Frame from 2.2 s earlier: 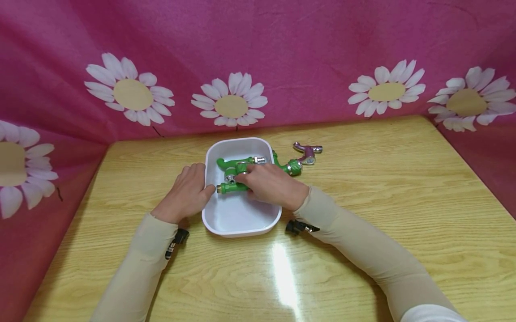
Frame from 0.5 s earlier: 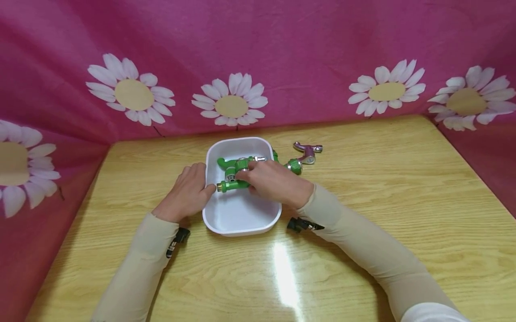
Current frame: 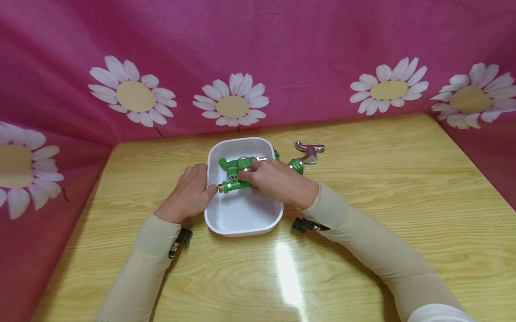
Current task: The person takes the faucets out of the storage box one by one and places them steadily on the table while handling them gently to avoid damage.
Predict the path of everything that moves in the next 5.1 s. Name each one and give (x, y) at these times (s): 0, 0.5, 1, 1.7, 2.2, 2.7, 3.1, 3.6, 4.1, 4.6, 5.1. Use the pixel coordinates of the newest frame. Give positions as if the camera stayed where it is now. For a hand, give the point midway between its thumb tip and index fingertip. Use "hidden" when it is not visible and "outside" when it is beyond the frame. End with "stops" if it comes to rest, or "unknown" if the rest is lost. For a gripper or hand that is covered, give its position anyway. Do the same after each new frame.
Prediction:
green faucet with brass threaded end: (244, 182) (247, 182) (248, 182) (251, 181) (254, 180) (260, 175) (263, 173) (264, 171) (267, 171) (270, 171) (272, 171)
right hand: (249, 184) (252, 183) (254, 182) (260, 184) (263, 182) (268, 177) (270, 175) (271, 174) (274, 175) (276, 176) (278, 176)

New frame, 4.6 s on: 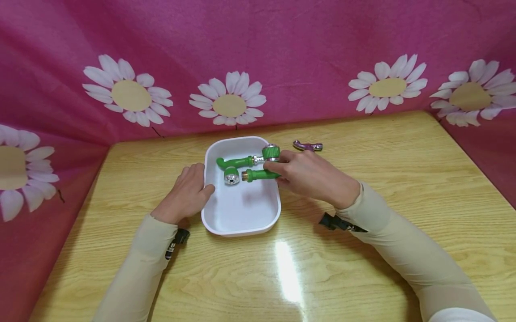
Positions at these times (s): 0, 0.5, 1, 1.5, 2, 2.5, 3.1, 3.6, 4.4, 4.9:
green faucet with brass threaded end: (268, 171) (270, 171) (270, 172) (271, 170) (275, 168) (281, 164) (286, 164) (290, 165) stops
right hand: (274, 175) (276, 175) (275, 174) (277, 173) (280, 171) (286, 168) (291, 169) (295, 169) stops

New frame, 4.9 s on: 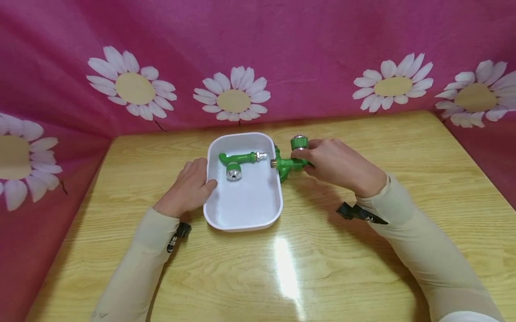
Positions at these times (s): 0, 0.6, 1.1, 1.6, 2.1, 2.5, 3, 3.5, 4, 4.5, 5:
green faucet with brass threaded end: (297, 160) (298, 164) (301, 162) (304, 160) (309, 157) (312, 158) (314, 162) (314, 165) (312, 170) (310, 173) (310, 174)
right hand: (301, 164) (302, 168) (305, 166) (308, 163) (312, 161) (314, 162) (314, 167) (316, 173) (314, 177) stops

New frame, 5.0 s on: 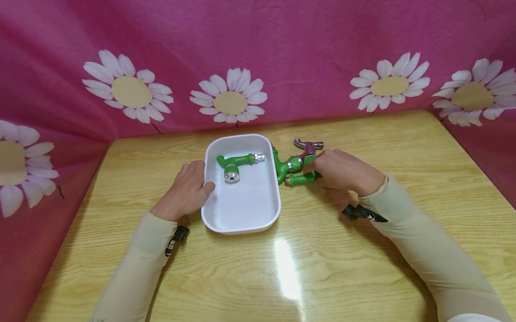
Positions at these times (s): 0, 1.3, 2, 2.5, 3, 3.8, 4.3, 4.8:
green faucet with brass threaded end: (308, 175) (308, 177) (308, 178) (308, 178) (308, 179) (305, 180) (288, 186) (288, 186)
right hand: (313, 181) (312, 182) (311, 182) (312, 183) (311, 183) (309, 179) (302, 178) (291, 177)

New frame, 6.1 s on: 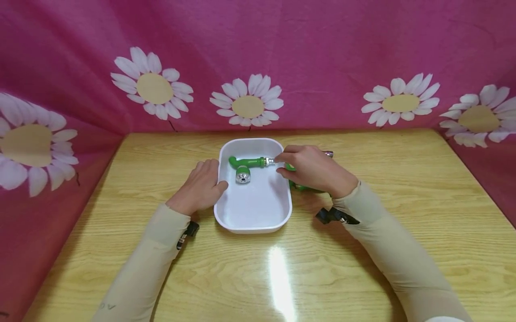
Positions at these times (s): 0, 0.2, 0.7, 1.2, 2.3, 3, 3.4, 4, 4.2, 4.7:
green faucet with chrome nozzle: (246, 165) (246, 165) (246, 165) (246, 165) (246, 164) (246, 164) (246, 165) (244, 167) (244, 167) (243, 177)
right hand: (279, 168) (277, 167) (269, 168) (266, 165) (259, 167) (257, 165) (257, 166) (257, 168) (257, 169) (258, 176)

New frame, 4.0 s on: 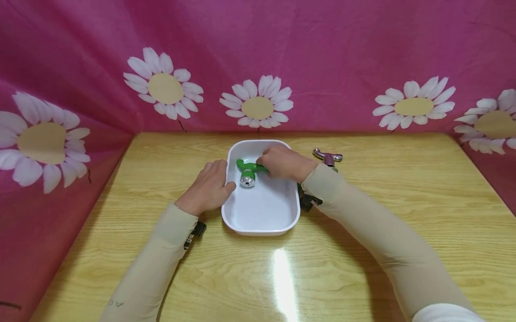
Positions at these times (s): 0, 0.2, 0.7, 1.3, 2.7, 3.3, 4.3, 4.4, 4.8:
green faucet with chrome nozzle: (252, 168) (251, 169) (250, 178) (250, 183) (250, 187) stops
right hand: (265, 170) (265, 170) (266, 178) (268, 184) (267, 188) stops

